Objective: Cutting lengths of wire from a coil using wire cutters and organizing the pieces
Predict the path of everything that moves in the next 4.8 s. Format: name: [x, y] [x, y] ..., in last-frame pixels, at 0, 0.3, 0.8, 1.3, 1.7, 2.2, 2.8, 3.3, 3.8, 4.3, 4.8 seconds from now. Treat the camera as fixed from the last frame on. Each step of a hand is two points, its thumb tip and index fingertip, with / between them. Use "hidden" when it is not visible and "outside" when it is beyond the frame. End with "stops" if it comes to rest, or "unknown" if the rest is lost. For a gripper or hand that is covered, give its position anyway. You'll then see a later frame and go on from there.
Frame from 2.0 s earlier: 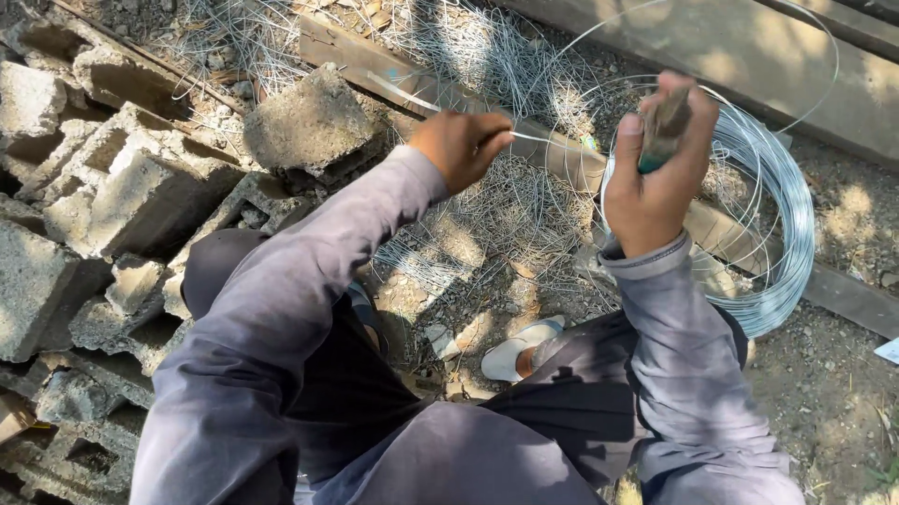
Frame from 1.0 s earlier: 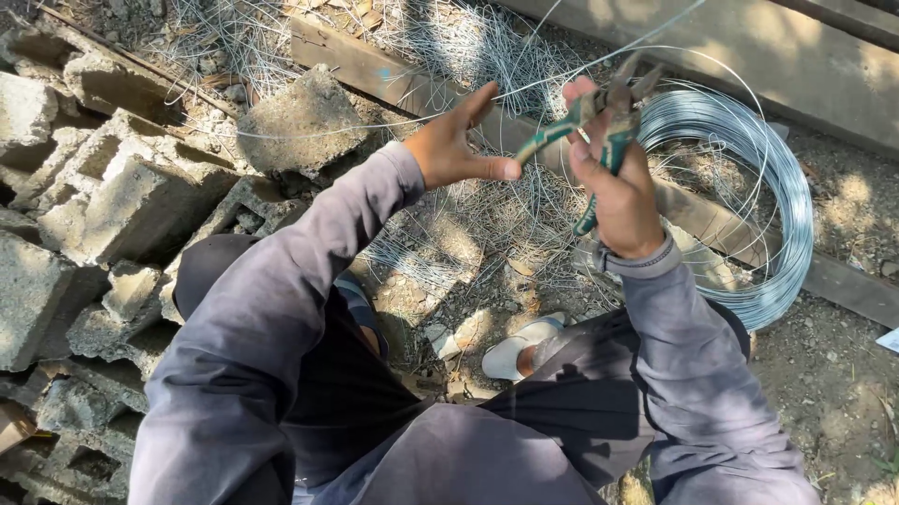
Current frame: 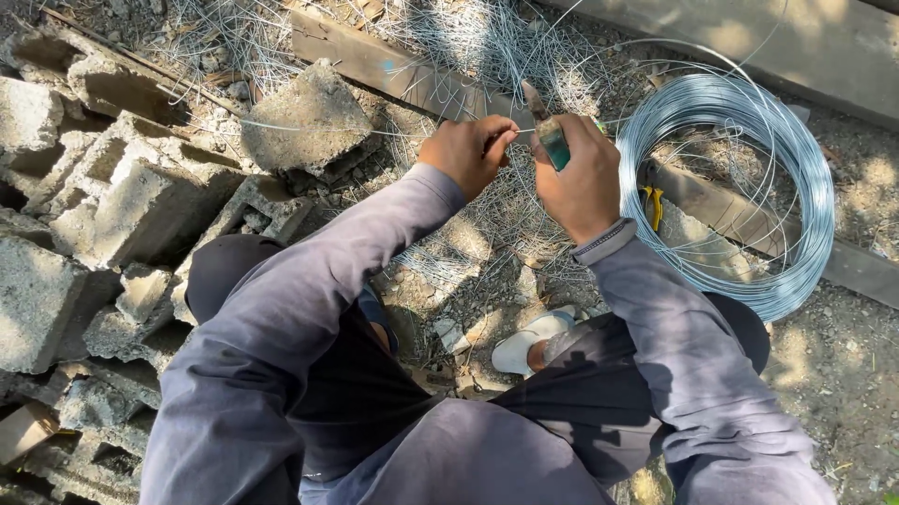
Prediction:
green-handled wire cutters: [549, 135] [565, 133] [507, 198] [507, 192] [507, 190] [513, 187] [562, 193] [559, 190] [555, 184] [525, 189] [519, 191]
length of silver wire: [386, 133] [384, 131] [479, 134] [324, 186] [324, 185] [337, 189] [375, 169] [400, 143] [413, 115] [342, 189] [339, 187]
left hand: [507, 137]/[512, 134] [474, 118]/[473, 117] [485, 136]/[481, 144] [474, 143]/[481, 142] [474, 145]/[480, 144] [483, 154]/[480, 163] [312, 168]/[320, 170] [262, 118]/[271, 116] [325, 59]/[341, 66] [477, 164]/[485, 155] [480, 164]/[489, 158]
right hand: [535, 133]/[543, 129] [539, 144]/[541, 135] [494, 216]/[482, 186] [495, 217]/[488, 187] [499, 216]/[492, 196] [499, 203]/[498, 193] [540, 209]/[543, 209] [532, 202]/[538, 206] [524, 201]/[530, 201] [502, 211]/[512, 214] [488, 218]/[507, 228]

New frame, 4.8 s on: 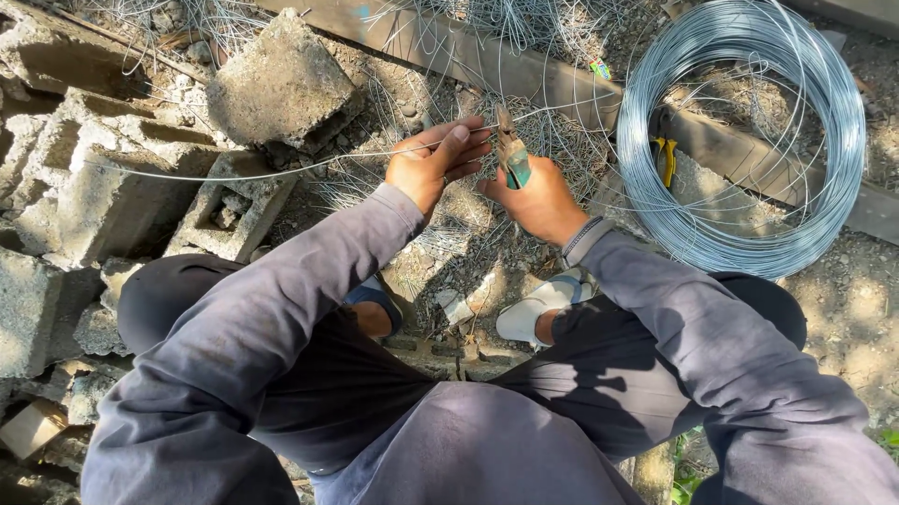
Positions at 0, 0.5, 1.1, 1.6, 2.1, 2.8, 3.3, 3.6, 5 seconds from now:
green-handled wire cutters: [513, 154] [511, 155] [507, 154] [495, 153] [504, 160] [615, 62] [726, 95] [671, 23] [514, 196]
length of silver wire: [309, 167] [299, 165] [336, 134] [383, 109] [407, 228] [403, 237] hidden hidden hidden
left hand: [466, 127]/[476, 118] [467, 131]/[476, 122] [458, 123]/[468, 115] [414, 115]/[419, 116] [439, 239]/[441, 244] [454, 248]/[443, 261] [553, 136]/[556, 136] [453, 212]/[462, 224] unknown
right hand: [480, 188]/[502, 197] [483, 174]/[500, 202] [485, 172]/[502, 200] [474, 168]/[506, 196] [480, 169]/[517, 197] [566, 69]/[589, 103] outside/[746, 12] [653, 57]/[652, 46] [500, 241]/[511, 240]

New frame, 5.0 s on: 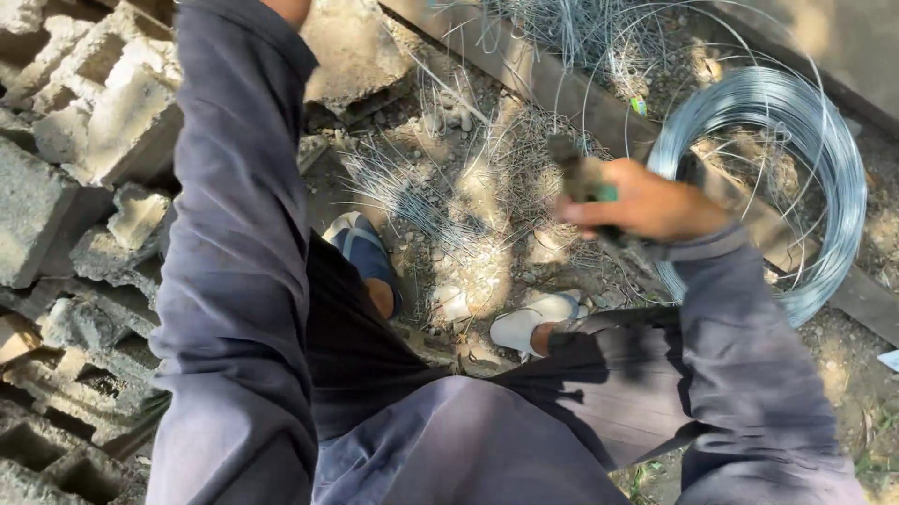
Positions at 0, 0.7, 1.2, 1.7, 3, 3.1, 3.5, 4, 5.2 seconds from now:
green-handled wire cutters: [583, 182] [844, 177] outside [597, 158] [854, 73] [860, 73] [843, 71] [763, 76] [722, 69]
length of silver wire: hidden [417, 11] [484, 40] [474, 70] outside outside outside outside outside
right hand: [563, 219]/[568, 222] [798, 178]/[775, 175] [846, 107]/[855, 104] [615, 127]/[618, 91] [801, 64]/[810, 73] [804, 62]/[814, 71] [790, 62]/[797, 73] [714, 74]/[732, 89] [687, 55]/[700, 77]

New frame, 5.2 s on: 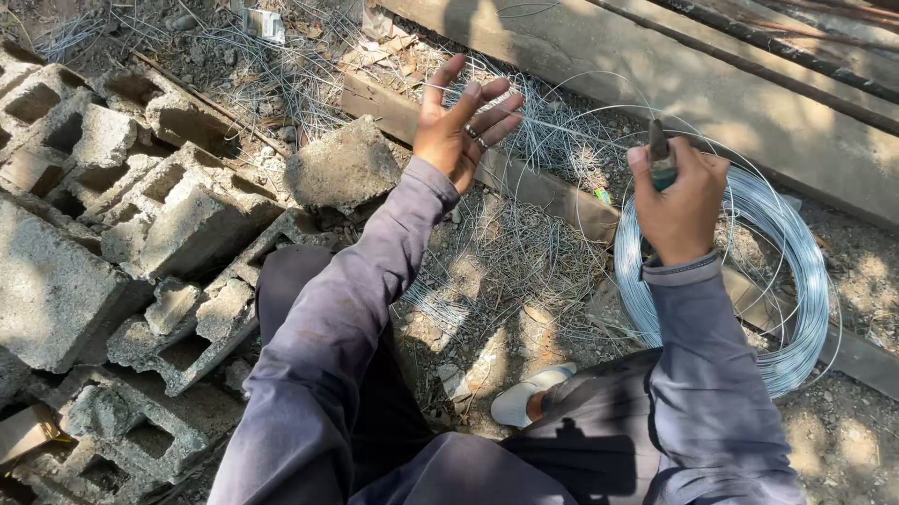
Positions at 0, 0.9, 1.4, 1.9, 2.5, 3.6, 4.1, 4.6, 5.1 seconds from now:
green-handled wire cutters: [660, 159] [639, 228] [546, 234] [552, 198] [560, 195] [566, 173] [550, 181] stops
length of silver wire: [492, 107] [358, 121] [356, 140] [372, 151] [408, 157] [424, 161] [370, 192] [378, 185] [379, 188]
left hand: [474, 92]/[463, 60] [440, 102]/[443, 87] [464, 124]/[467, 116] [484, 143]/[488, 135] [493, 150]/[499, 143] [496, 153]/[503, 146] [521, 160]/[524, 150] [510, 147]/[517, 143] [515, 153]/[522, 149]
right hand: [632, 151]/[647, 165] [615, 199]/[637, 163] [529, 232]/[517, 217] [532, 201]/[542, 187] [529, 194]/[535, 199] [541, 179]/[543, 203] [523, 197]/[533, 207] [525, 197]/[528, 200] [509, 218]/[521, 212]

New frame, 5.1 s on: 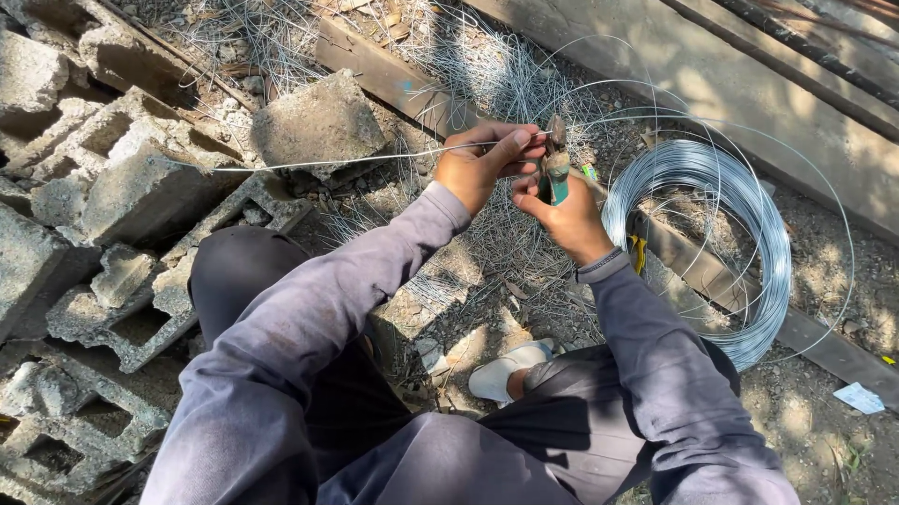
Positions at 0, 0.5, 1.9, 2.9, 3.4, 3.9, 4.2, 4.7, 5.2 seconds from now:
green-handled wire cutters: [555, 166] [547, 165] [562, 147] [567, 155] [508, 188] [474, 188] [472, 261] [583, 129] [614, 122]
length of silver wire: [372, 157] [360, 161] [420, 158] hidden hidden hidden hidden hidden hidden
length of silver wire: hidden hidden hidden hidden [616, 55] [518, 91] [488, 133] [515, 120] [524, 114]
left hand: [524, 130]/[531, 126] [518, 130]/[524, 125] [485, 178]/[489, 186] [461, 195]/[465, 181] [560, 116]/[584, 81] [504, 110]/[475, 107] [465, 50]/[429, 59] [479, 53]/[437, 66] [476, 32]/[424, 54]
right hand: [509, 198]/[522, 192] [514, 188]/[517, 211] [527, 176]/[545, 200] [547, 162]/[556, 184] [502, 194]/[511, 210] [488, 202]/[499, 202] [493, 255]/[489, 243] [581, 152]/[582, 135] [593, 162]/[592, 162]

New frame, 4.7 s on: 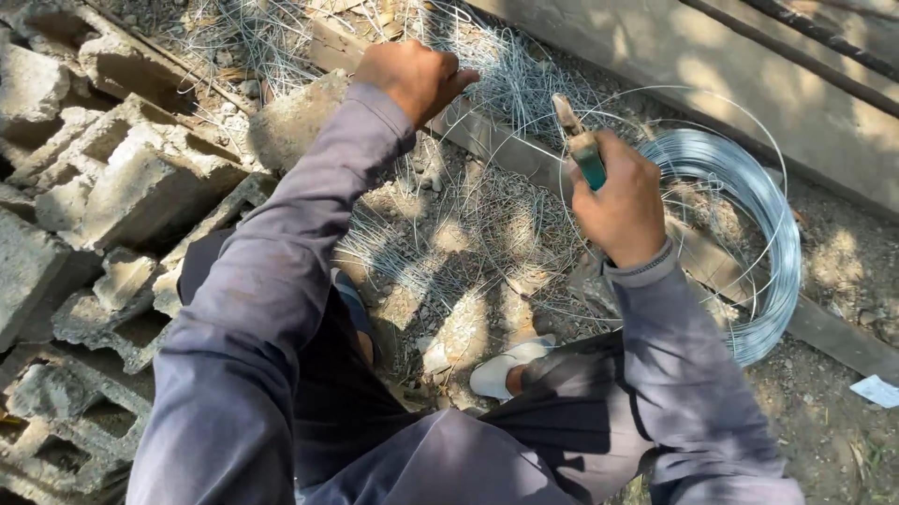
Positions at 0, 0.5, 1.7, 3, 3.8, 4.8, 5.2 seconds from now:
green-handled wire cutters: [582, 147] [615, 138] [602, 174] [584, 175] [634, 165] [649, 176] [586, 194]
length of silver wire: [513, 136] [523, 129] [544, 141] [535, 167] [531, 134] [587, 83] [547, 194]
left hand: [477, 68]/[436, 81] [474, 48]/[422, 71] [489, 130]/[528, 124] [532, 163]/[488, 140] [482, 112]/[459, 104] [502, 138]/[505, 102] [536, 181]/[546, 162]
right hand: [579, 170]/[580, 153] [594, 178]/[593, 178] [590, 183]/[598, 150] [555, 191]/[546, 190] [599, 188]/[603, 200] [619, 188]/[620, 194] [558, 218]/[571, 247]

